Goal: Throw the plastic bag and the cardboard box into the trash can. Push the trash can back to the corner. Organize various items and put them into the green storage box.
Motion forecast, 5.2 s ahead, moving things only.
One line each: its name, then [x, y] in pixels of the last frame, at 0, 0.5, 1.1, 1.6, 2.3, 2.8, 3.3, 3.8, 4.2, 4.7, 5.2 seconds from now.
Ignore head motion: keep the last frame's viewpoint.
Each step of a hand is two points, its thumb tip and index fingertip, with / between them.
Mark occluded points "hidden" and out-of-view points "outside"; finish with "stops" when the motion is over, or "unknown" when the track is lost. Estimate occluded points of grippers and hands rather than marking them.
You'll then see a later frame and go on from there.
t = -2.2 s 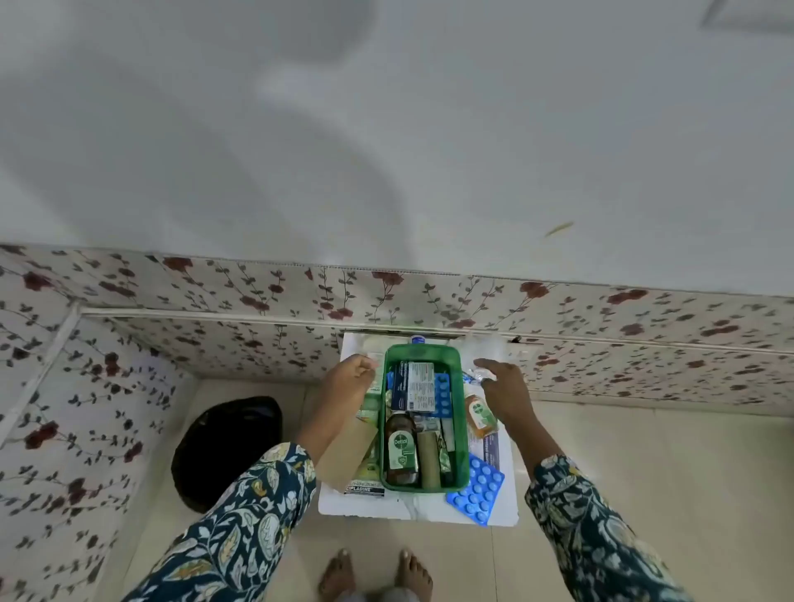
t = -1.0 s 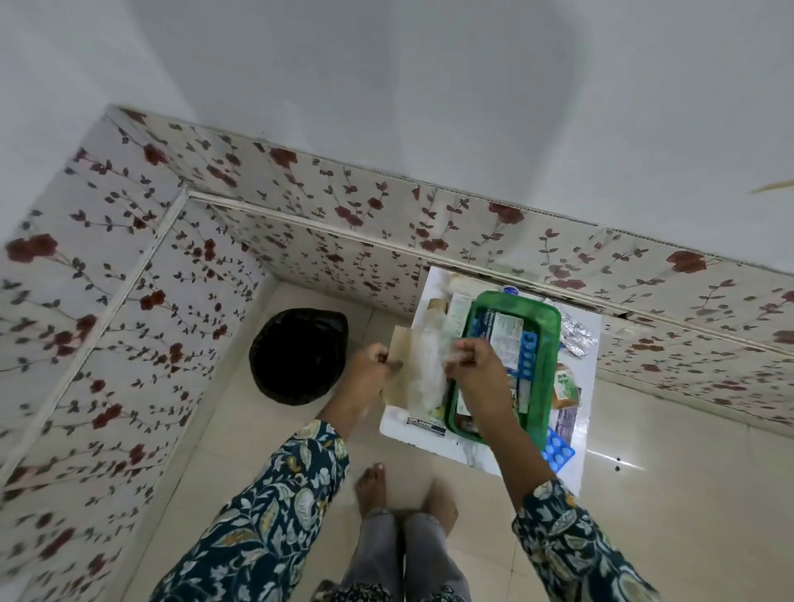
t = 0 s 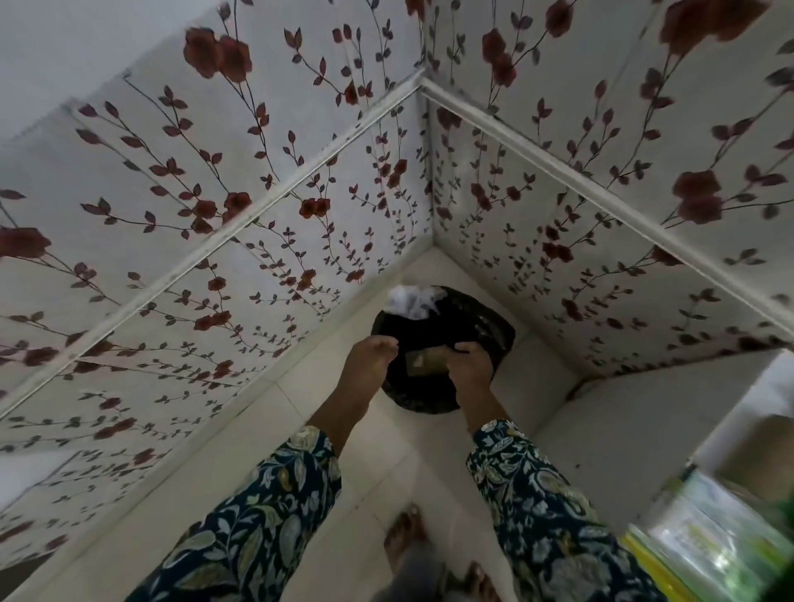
clear plastic bag: [413, 300] hidden hidden hidden hidden [448, 320] [430, 360] stops
tan bandage roll: [759, 459] [759, 459] [759, 459] [759, 459] [759, 459] [759, 459] [759, 459] [759, 459] [759, 459] [759, 459] [776, 449]
left hand: [393, 345]/[399, 344] [458, 349]/[468, 349] [394, 259]/[405, 266] [409, 265]/[416, 271] [439, 276]/[445, 280] [410, 286]/[417, 290] [405, 299]/[411, 304] [494, 322]/[511, 344] outside outside outside/[718, 436]
right hand: [452, 354]/[453, 350] [553, 383]/[536, 374] [501, 297]/[476, 290] [469, 281]/[475, 274] [482, 291]/[482, 296] [458, 310]/[453, 317] [470, 333]/[462, 337] [633, 441]/[624, 421] outside outside outside

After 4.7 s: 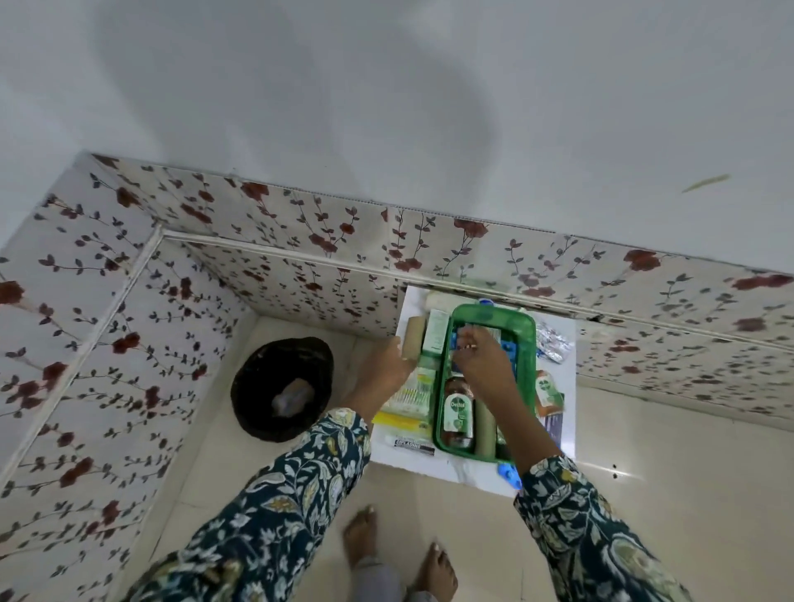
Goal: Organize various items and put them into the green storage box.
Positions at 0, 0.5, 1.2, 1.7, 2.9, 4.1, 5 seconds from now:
tan bandage roll: [413, 338] [412, 334] [400, 308] [470, 325] [482, 339] stops
small white and green medicine box: [435, 333] [437, 323] [439, 308] [503, 344] [515, 342] stops
white gauze roll: [447, 302] [447, 302] [447, 302] [447, 302] [467, 323] [481, 393] hidden
small blue and white tape roll: [485, 303] [485, 303] [485, 303] [485, 303] [518, 339] hidden hidden
packet of cotton swabs: [408, 400] [408, 400] [408, 400] [408, 400] [408, 400] [406, 392] [484, 405]
left hand: [417, 356]/[406, 346] [415, 333]/[399, 340] [405, 321]/[396, 309] [478, 333]/[471, 319] [458, 322]/[456, 330] [407, 387]/[405, 356] [392, 430]/[396, 413]
right hand: [458, 351]/[458, 334] [427, 324]/[426, 297] [432, 324]/[458, 274] [506, 348]/[515, 316] [534, 333]/[529, 323] [500, 393]/[489, 387] [513, 417]/[527, 398]

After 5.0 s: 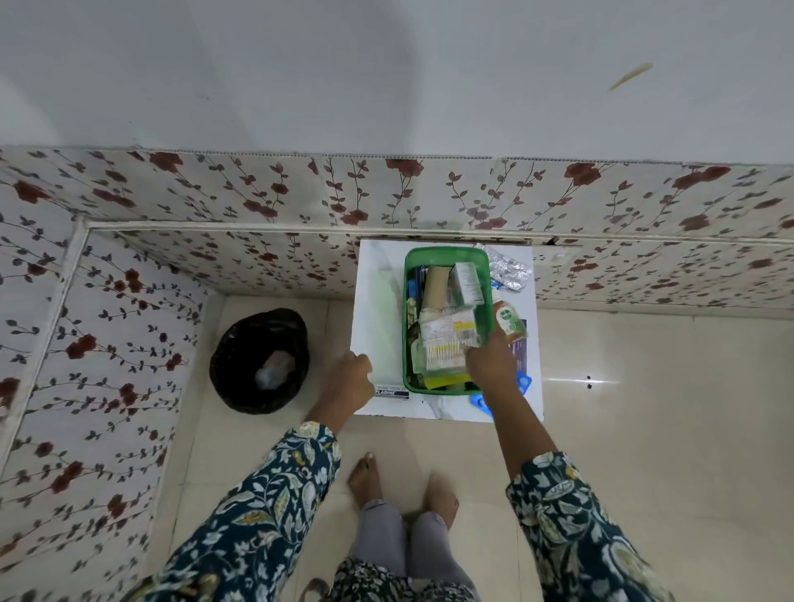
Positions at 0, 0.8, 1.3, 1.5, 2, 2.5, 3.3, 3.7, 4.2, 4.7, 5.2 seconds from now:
slim white ointment box with black label: [390, 392] [381, 327] [419, 274] [419, 288] [419, 288] [419, 288] hidden hidden hidden hidden hidden
small amber Dettol bottle: [509, 320] [509, 320] [505, 318] [503, 319] [530, 321] [542, 318] [455, 297] [453, 300] [447, 293] stops
silver foil pill strips: [506, 269] [506, 269] [506, 269] [506, 269] [482, 255] [545, 232] [430, 282] [431, 288] [423, 282] stops
white and purple medicine packet: [519, 354] [519, 354] [519, 354] [519, 354] [519, 354] [519, 354] [519, 354] [519, 354] [526, 344] [532, 349] [439, 331]
blue blister pack of pills: [511, 387] [511, 387] [511, 387] [511, 387] [511, 387] [511, 387] [511, 387] [511, 387] [502, 390] [516, 379] [496, 338]
left hand: [362, 386]/[365, 370] [365, 336]/[366, 343] [433, 296]/[429, 288] [474, 286]/[481, 277] [506, 271]/[513, 260] [531, 238]/[522, 253] [418, 285]/[415, 255] [411, 301]/[428, 287] [513, 323]/[523, 315] [527, 335]/[527, 326] [451, 307]/[453, 294]
right hand: [473, 353]/[487, 333] [476, 348]/[460, 338] [519, 332]/[509, 328] [509, 329]/[522, 320] [529, 327]/[547, 311] [535, 321]/[554, 312] [463, 305]/[474, 294] [466, 321]/[464, 308] [510, 383]/[527, 369] [540, 382]/[541, 378] [527, 327]/[517, 318]

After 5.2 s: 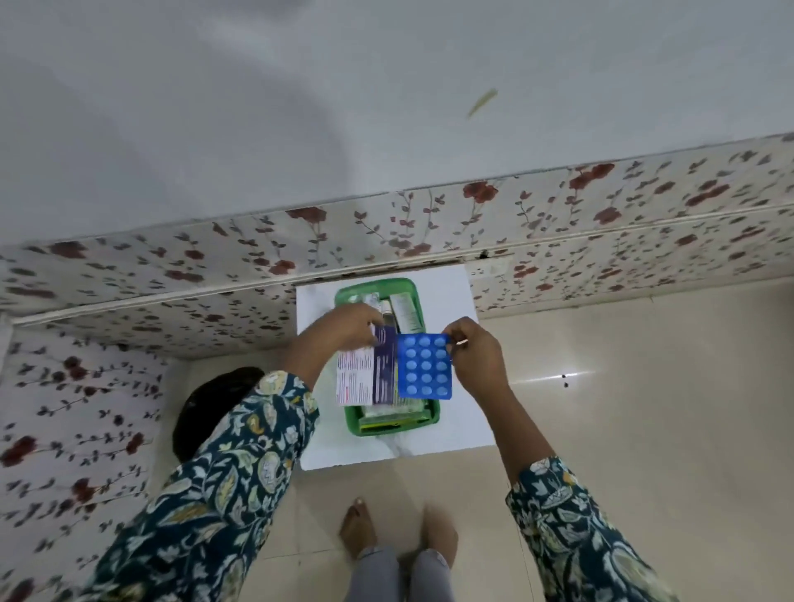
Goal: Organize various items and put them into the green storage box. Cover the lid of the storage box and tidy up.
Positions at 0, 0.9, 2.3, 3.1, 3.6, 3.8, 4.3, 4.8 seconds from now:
white and purple medicine packet: [370, 369] [375, 384] [356, 393] hidden hidden hidden hidden hidden
blue blister pack of pills: [424, 366] [401, 353] [376, 358] hidden hidden hidden hidden hidden
green lid with yellow label: hidden hidden [415, 317] [383, 324] [381, 348] [389, 336] stops
green plastic storage box: [387, 356] [387, 356] [365, 359] [391, 344] stops
left hand: [378, 341]/[382, 327] [366, 396]/[349, 348] [328, 383]/[332, 372] [373, 387]/[351, 365] [365, 397]/[360, 386] [364, 378]/[356, 361] [373, 390]/[364, 376] [366, 343]/[341, 297]
right hand: [457, 347]/[446, 340] [420, 365]/[413, 320] [432, 343]/[440, 349] [424, 361]/[429, 356] [430, 377]/[438, 365] [431, 381]/[436, 372] [424, 383]/[442, 375] [403, 325]/[407, 288]

